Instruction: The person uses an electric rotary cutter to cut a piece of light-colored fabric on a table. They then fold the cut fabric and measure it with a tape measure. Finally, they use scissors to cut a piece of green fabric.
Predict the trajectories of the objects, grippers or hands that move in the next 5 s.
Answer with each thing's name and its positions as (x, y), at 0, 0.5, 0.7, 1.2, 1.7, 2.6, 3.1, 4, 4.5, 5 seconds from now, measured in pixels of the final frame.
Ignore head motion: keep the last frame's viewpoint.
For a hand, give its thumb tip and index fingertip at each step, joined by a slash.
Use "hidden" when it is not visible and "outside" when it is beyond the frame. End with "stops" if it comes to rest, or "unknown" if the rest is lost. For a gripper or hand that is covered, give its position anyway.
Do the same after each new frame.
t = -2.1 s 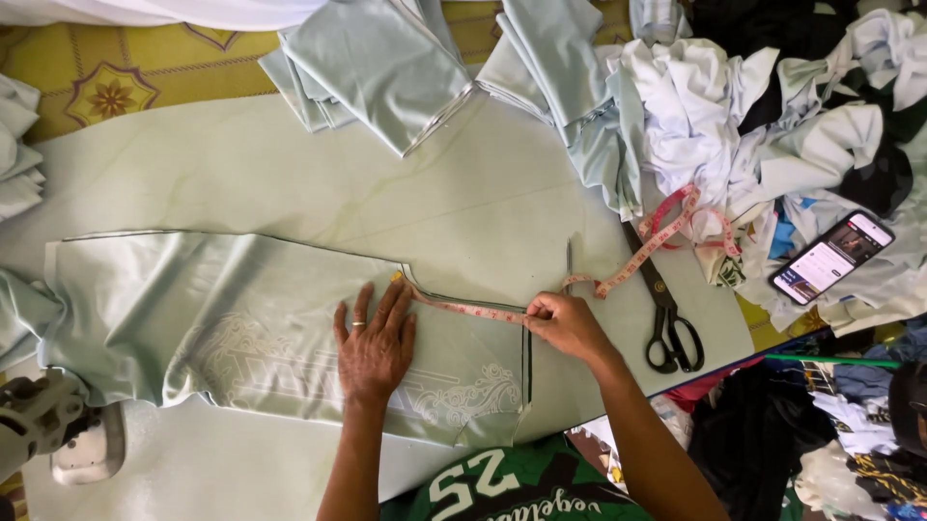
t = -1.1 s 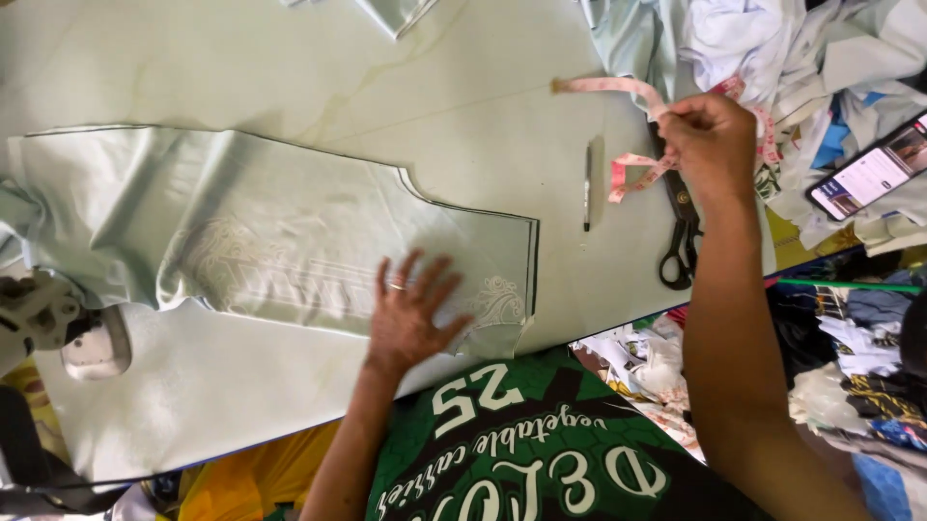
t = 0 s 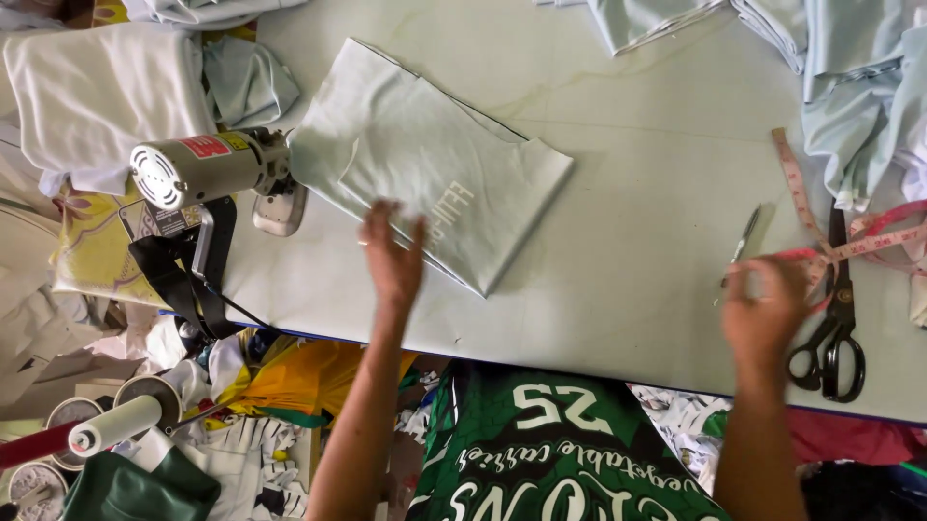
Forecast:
pale green printed fabric piece: (427, 166) (434, 161) (439, 167) (411, 168) (405, 165) (399, 155) (389, 32) stops
pen: (743, 242) (743, 242) (743, 242) (743, 242) (743, 242) (743, 242) (743, 242) (814, 208) (797, 195) hidden
left hand: (419, 219)/(398, 205) (520, 259)/(514, 256) (509, 223)/(507, 221) (390, 201)/(381, 193) (468, 216)/(459, 209) (393, 181)/(388, 170) (455, 193)/(415, 157) (510, 132)/(482, 96) stops
right hand: (740, 264)/(742, 265) (644, 269)/(649, 262) (644, 271)/(647, 264) (643, 271)/(648, 264) (644, 268)/(648, 262) (644, 266)/(647, 260) (681, 265)/(687, 256) (822, 234)/(830, 211) (815, 217)/(823, 200) (896, 184)/(894, 174)

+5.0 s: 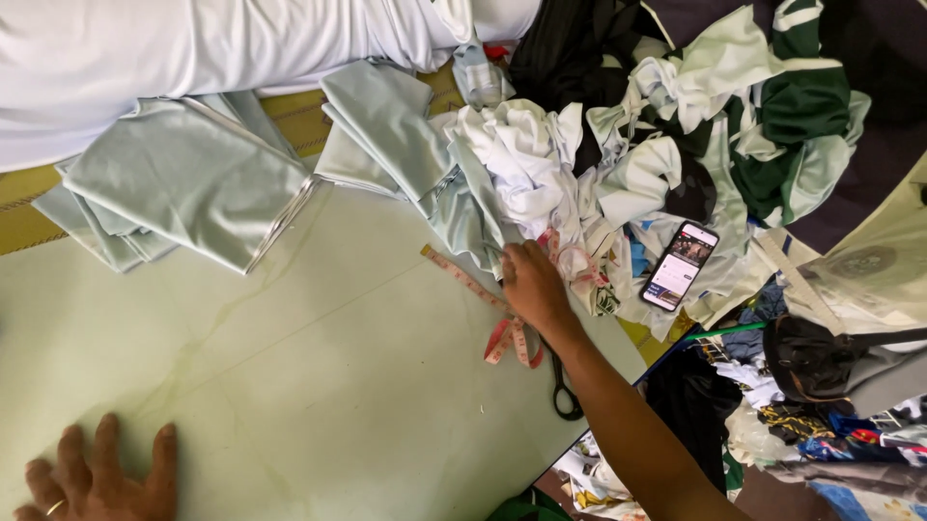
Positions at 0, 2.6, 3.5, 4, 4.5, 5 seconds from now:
small pale fabric with green trim: (471, 214) (381, 325) outside outside stops
dark green fabric with white borders: (794, 130) hidden hidden (218, 420) outside outside

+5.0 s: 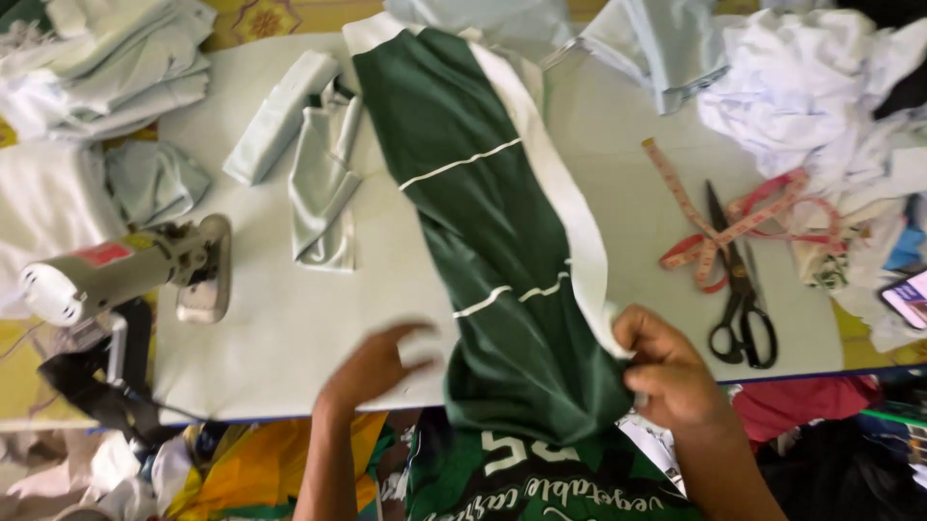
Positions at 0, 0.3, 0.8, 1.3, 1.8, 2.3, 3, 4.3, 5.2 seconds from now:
pink tape measure: (729, 232) (729, 232) (729, 232) (729, 232) (755, 225) (763, 221) stops
small pale fabric with green trim: (324, 181) (322, 173) (504, 38) (520, 37) stops
dark green fabric with white borders: (492, 232) (464, 235) (524, 255) (425, 217) (452, 245) (455, 257) (423, 129) (439, 263) (428, 244)
left hand: (436, 360)/(436, 329) (321, 228)/(285, 202) (491, 214)/(547, 199) (127, 255)/(142, 286) (403, 339)/(372, 301) (372, 277)/(370, 259) (144, 149)/(147, 134) (362, 249)/(351, 239) (375, 214)/(368, 208)
right hand: (625, 383)/(629, 357) (596, 464)/(597, 444) (729, 509)/(699, 508) (713, 360)/(690, 330) (716, 270)/(710, 239) (586, 241)/(609, 227) (762, 85)/(774, 57) (626, 211)/(633, 204) (630, 169)/(625, 163)

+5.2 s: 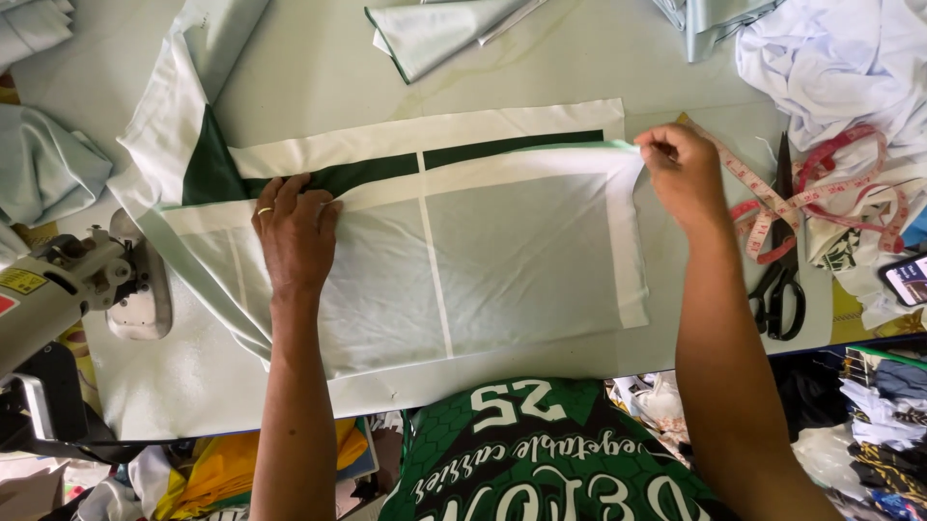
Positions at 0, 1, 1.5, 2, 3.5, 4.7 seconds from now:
black scissors: (782, 249) (782, 249) (782, 249) (782, 249) (547, 427) (445, 376)
dark green fabric with white borders: (406, 246) (409, 239) (401, 246) (400, 247) (397, 229) (397, 229)
left hand: (336, 205)/(326, 199) (321, 167)/(323, 167) (406, 242)/(376, 203) (400, 250)/(362, 203) (396, 256)/(358, 210) (389, 255)/(353, 211)
right hand: (646, 149)/(641, 142) (656, 109)/(644, 102) (588, 200)/(591, 174) (599, 117)/(598, 99) (536, 485)/(531, 482) (429, 419)/(442, 423)

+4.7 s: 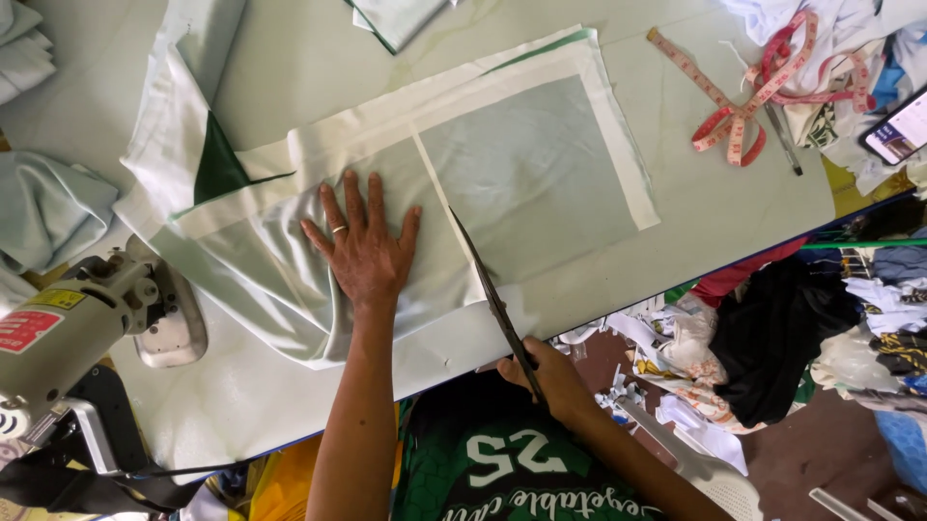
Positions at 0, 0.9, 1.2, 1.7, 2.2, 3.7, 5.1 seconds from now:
black scissors: (500, 311) (472, 267) (468, 259) (454, 229) (443, 200) (735, 184) (735, 184)
dark green fabric with white borders: (413, 210) (413, 210) (413, 210) (413, 210) (413, 210) (413, 210) (489, 237)
small white-edged fabric piece: hidden hidden hidden hidden hidden (553, 151) outside
left hand: (417, 210)/(372, 175) (410, 209)/(367, 177) (406, 207)/(366, 179) (402, 204)/(361, 175) (407, 207)/(363, 175) (549, 152)/(538, 134) (337, 349)/(322, 350)
right hand: (494, 359)/(504, 367) (473, 312)/(484, 332) (458, 299)/(491, 324) (442, 268)/(475, 290) (429, 232)/(462, 258) (669, 191)/(681, 167) (640, 253)/(664, 231)

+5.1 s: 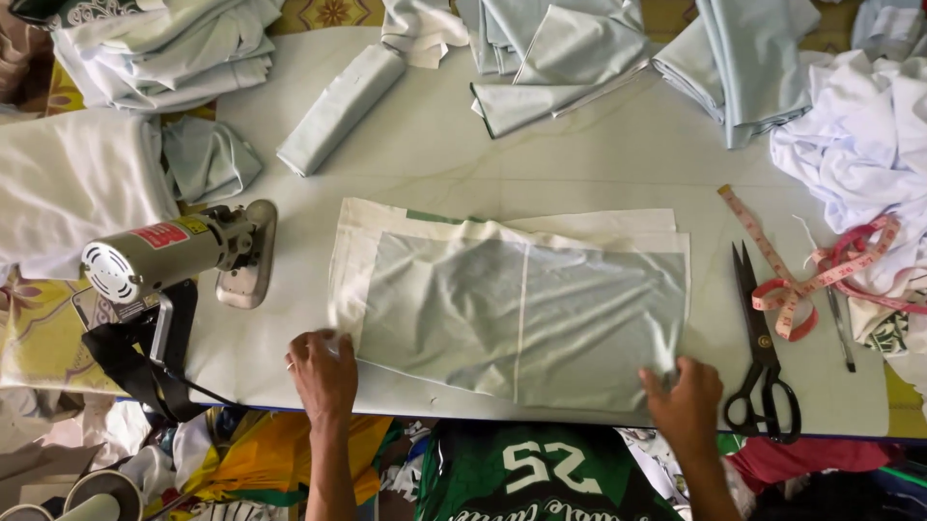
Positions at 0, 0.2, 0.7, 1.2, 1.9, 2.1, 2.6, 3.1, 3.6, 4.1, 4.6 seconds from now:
dark green fabric with white borders: (514, 304) (514, 310) (507, 207) (506, 280) (508, 311) (497, 311) (510, 298) (510, 296) (507, 289) (486, 273) (486, 273)
left hand: (345, 339)/(334, 336) (332, 330)/(324, 332) (144, 201)/(130, 223) (330, 348)/(314, 343) (322, 285)/(299, 274) (322, 283)/(313, 281) (340, 223)/(331, 220) (350, 214)/(344, 212) (434, 236)/(415, 196) (429, 239)/(401, 207) (418, 238)/(391, 207)
right hand: (643, 370)/(676, 361) (653, 367)/(665, 373) (844, 229)/(885, 212) (671, 352)/(690, 343) (656, 245)/(675, 245) (655, 245)/(661, 245) (693, 228)/(695, 230) (688, 230)/(691, 235) (653, 241)/(670, 216) (607, 219)/(617, 197) (746, 403)/(762, 386)

